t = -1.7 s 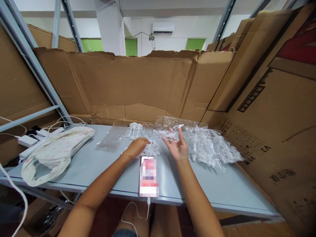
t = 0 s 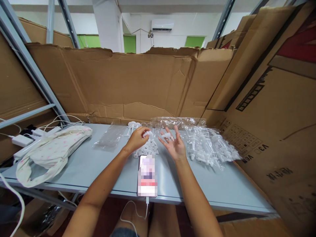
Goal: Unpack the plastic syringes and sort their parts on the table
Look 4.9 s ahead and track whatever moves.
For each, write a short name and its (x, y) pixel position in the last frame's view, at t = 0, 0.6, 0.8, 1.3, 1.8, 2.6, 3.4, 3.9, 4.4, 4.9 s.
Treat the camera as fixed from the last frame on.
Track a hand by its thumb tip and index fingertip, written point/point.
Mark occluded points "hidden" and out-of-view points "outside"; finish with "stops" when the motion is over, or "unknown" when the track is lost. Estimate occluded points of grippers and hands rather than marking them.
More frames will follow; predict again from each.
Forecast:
clear plastic bag: (177, 126) (178, 125) (178, 125) (173, 124) (170, 124) (169, 123) (164, 125) (171, 122) (176, 123) (177, 123)
small white nozzle tip: (167, 135) (168, 135) (168, 136) (164, 137) (160, 139) (158, 141) (157, 143) (149, 139) hidden hidden
left hand: (147, 135)/(151, 131) (143, 145)/(148, 142) (142, 146)/(145, 144) (145, 134)/(148, 131) (152, 141)/(156, 135) (156, 145)/(160, 137) (153, 146)/(165, 142) (148, 143)/(154, 138) (142, 144)/(149, 138) (141, 144)/(148, 142)
right hand: (179, 132)/(177, 125) (179, 132)/(178, 125) (179, 132)/(178, 125) (176, 133)/(173, 125) (167, 138)/(168, 127) (167, 136)/(162, 129) (166, 135)/(162, 129) (173, 133)/(169, 127) (175, 133)/(172, 127) (175, 133)/(172, 128)

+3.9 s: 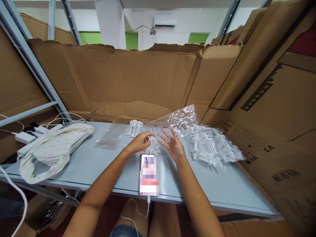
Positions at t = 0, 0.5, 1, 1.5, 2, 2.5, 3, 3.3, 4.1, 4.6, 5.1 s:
clear plastic bag: (174, 121) (179, 122) (179, 122) (177, 122) (173, 121) (150, 142) (155, 170) (156, 171) (159, 156) (157, 162) (154, 137)
left hand: (149, 142)/(156, 137) (143, 143)/(151, 137) (143, 143)/(149, 141) (145, 142)/(150, 139) (145, 135)/(148, 131) (140, 130)/(140, 132) (149, 137)/(149, 139) (145, 135)/(147, 140) (137, 131)/(139, 131) (150, 139)/(147, 142) (145, 135)/(145, 136)
right hand: (175, 132)/(172, 126) (177, 132)/(174, 126) (178, 132)/(175, 127) (177, 132)/(174, 127) (176, 132)/(172, 126) (156, 151)/(148, 152) (162, 137)/(159, 138) (163, 137)/(159, 140) (177, 133)/(172, 133) (173, 134)/(168, 135) (166, 137)/(163, 138)

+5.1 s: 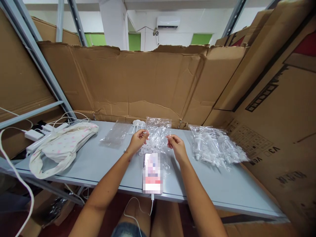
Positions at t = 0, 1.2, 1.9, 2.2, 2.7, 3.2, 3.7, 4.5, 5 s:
clear plastic bag: (158, 136) (166, 122) (158, 118) (157, 122) (155, 128) (157, 132) (156, 132) (151, 130) (119, 132)
left hand: (149, 134)/(149, 135) (150, 137)/(148, 131) (153, 138)/(154, 135) (151, 135)/(154, 134) (152, 136)/(153, 133) (151, 137)/(151, 128) (149, 135)/(147, 126) (137, 134)/(138, 122) (106, 136)/(109, 125)
right hand: (169, 137)/(167, 138) (168, 136)/(167, 138) (172, 140)/(170, 128) (167, 138)/(164, 138) (166, 138)/(167, 130) (164, 138)/(165, 131) (166, 138)/(167, 128) (163, 141)/(175, 126) (165, 139)/(171, 127)

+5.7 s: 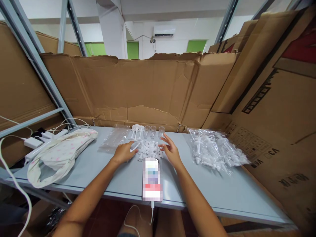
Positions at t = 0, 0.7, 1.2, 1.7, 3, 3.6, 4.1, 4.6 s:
clear syringe barrel: (131, 153) (157, 145) (169, 138) (168, 142) (166, 143) (168, 142) (175, 140) (177, 139)
white syringe plunger: (137, 147) (148, 127) (183, 134) (180, 136) (180, 136) (180, 132) (189, 134) (192, 135)
left hand: (137, 150)/(135, 143) (153, 145)/(161, 144) (158, 146)/(156, 140) (160, 149)/(155, 153) (159, 150)/(157, 148) (158, 147)/(161, 157) (157, 177)/(164, 157) (158, 182)/(163, 158)
right hand: (163, 144)/(164, 134) (164, 145)/(157, 142) (168, 143)/(169, 140) (166, 143)/(167, 142) (163, 145)/(164, 142) (166, 144)/(165, 143) (173, 140)/(173, 141) (173, 140)/(173, 140)

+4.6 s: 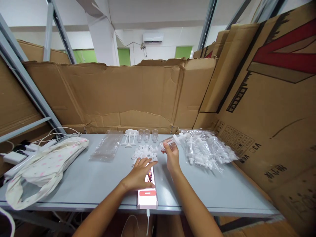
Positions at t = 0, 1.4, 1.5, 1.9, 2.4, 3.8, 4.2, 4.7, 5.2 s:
left hand: (152, 188)/(157, 162) (140, 160)/(144, 156) (140, 161)/(144, 157) (141, 160)/(143, 161) (151, 208)/(158, 172) (146, 186)/(150, 165) (143, 178)/(148, 166) (151, 198)/(154, 166) (144, 175)/(149, 166)

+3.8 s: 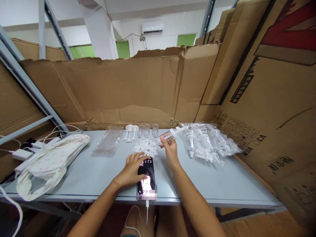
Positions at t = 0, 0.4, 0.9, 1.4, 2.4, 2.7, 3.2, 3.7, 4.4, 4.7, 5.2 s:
clear syringe barrel: (166, 136) (166, 136) (166, 136) (166, 136) (165, 137) (165, 136) (164, 137) (158, 139) (149, 151) (149, 152) (152, 155)
white syringe plunger: (177, 131) (178, 131) (178, 131) (178, 131) (177, 131) (177, 131) (177, 131) (168, 131) (143, 140) (143, 139) (139, 137)
left hand: (145, 179)/(149, 159) (143, 172)/(148, 161) (150, 190)/(154, 160) (144, 169)/(148, 160) (139, 169)/(144, 167) (141, 171)/(147, 170) (144, 161)/(148, 153) (145, 145)/(146, 140) (148, 143)/(151, 137) (150, 141)/(148, 138) (134, 127)/(138, 130)
right hand: (162, 137)/(163, 137) (162, 137)/(163, 137) (162, 137)/(163, 137) (162, 137)/(163, 137) (162, 137)/(162, 137) (162, 137)/(162, 137) (161, 138)/(162, 138) (154, 142)/(155, 139) (145, 154)/(147, 158) (142, 153)/(145, 152) (145, 156)/(144, 153)

